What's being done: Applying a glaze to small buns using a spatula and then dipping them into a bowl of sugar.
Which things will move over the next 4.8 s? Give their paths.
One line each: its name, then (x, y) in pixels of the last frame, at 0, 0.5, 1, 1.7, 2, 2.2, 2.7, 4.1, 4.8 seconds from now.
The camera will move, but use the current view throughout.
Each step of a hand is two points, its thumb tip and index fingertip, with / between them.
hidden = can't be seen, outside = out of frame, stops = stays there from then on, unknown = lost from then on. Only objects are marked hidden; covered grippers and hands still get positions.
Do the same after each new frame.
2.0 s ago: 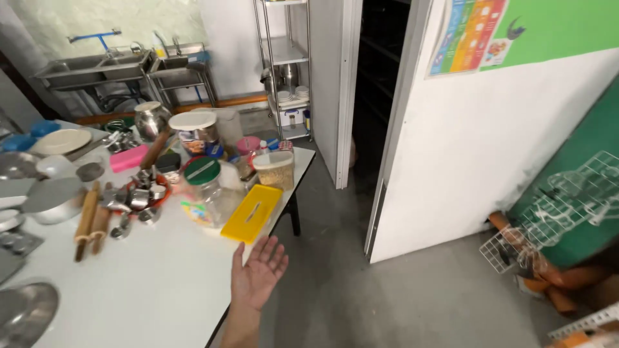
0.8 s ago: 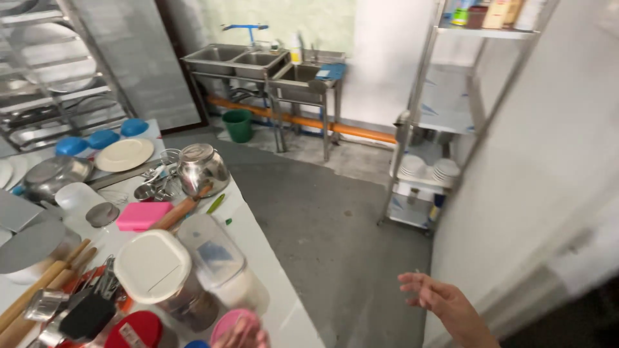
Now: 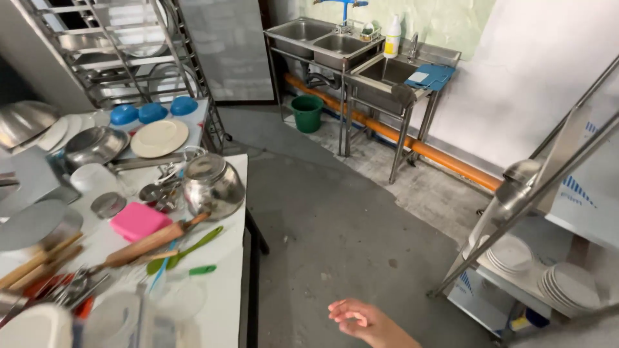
right hand: (346, 322)/(337, 311) (413, 194)/(408, 194) (356, 82)/(354, 80) (349, 18)/(353, 14) outside (343, 0)/outside outside (359, 2)/outside (353, 18)/(357, 18)

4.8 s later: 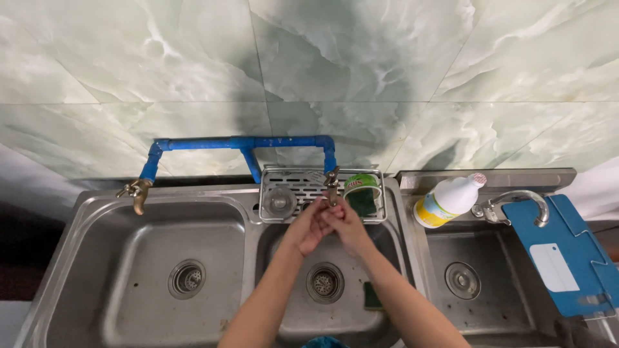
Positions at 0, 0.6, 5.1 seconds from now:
left hand: (324, 205)/(333, 205) (316, 215)/(316, 210) unknown
right hand: (328, 212)/(326, 196) (320, 210)/(311, 210) outside

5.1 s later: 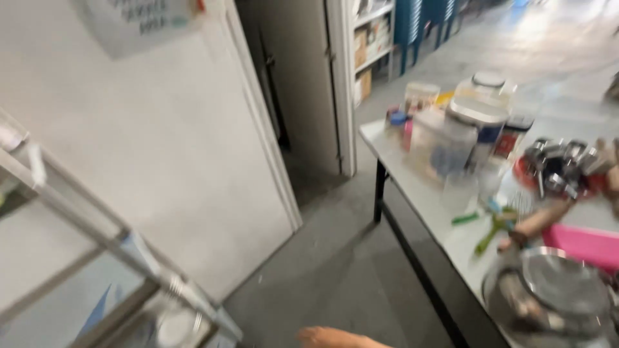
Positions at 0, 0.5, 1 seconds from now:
right hand: outside/(298, 347) (386, 216)/(378, 215) (345, 129)/(341, 125)

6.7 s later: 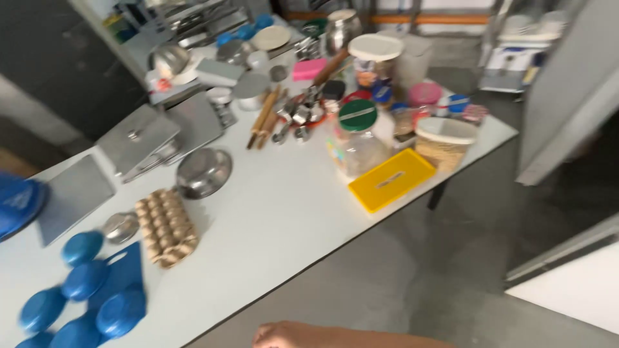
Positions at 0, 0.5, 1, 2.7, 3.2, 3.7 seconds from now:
right hand: outside (402, 262)/(397, 260) (419, 204)/(410, 201) (510, 36)/(507, 34) (510, 31)/(507, 27) (477, 28)/(473, 26)

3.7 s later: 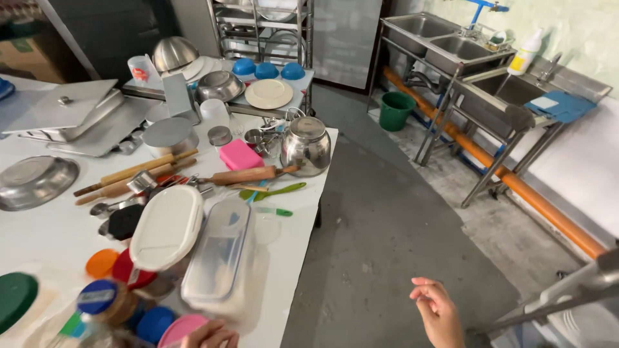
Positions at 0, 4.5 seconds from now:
cream oval plate: (269, 94) (384, 310)
left hand: (237, 316)/(231, 320) (448, 346)/(420, 343)

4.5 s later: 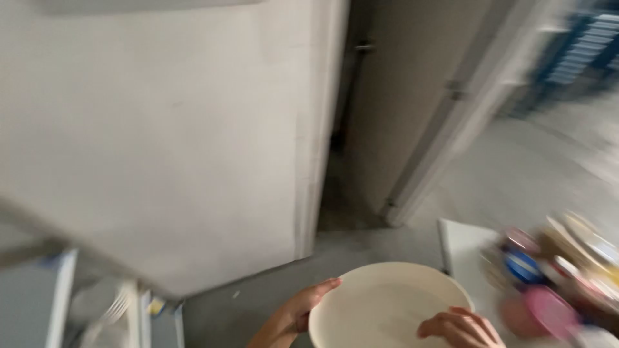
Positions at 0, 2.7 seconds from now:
cream oval plate: (389, 309) outside

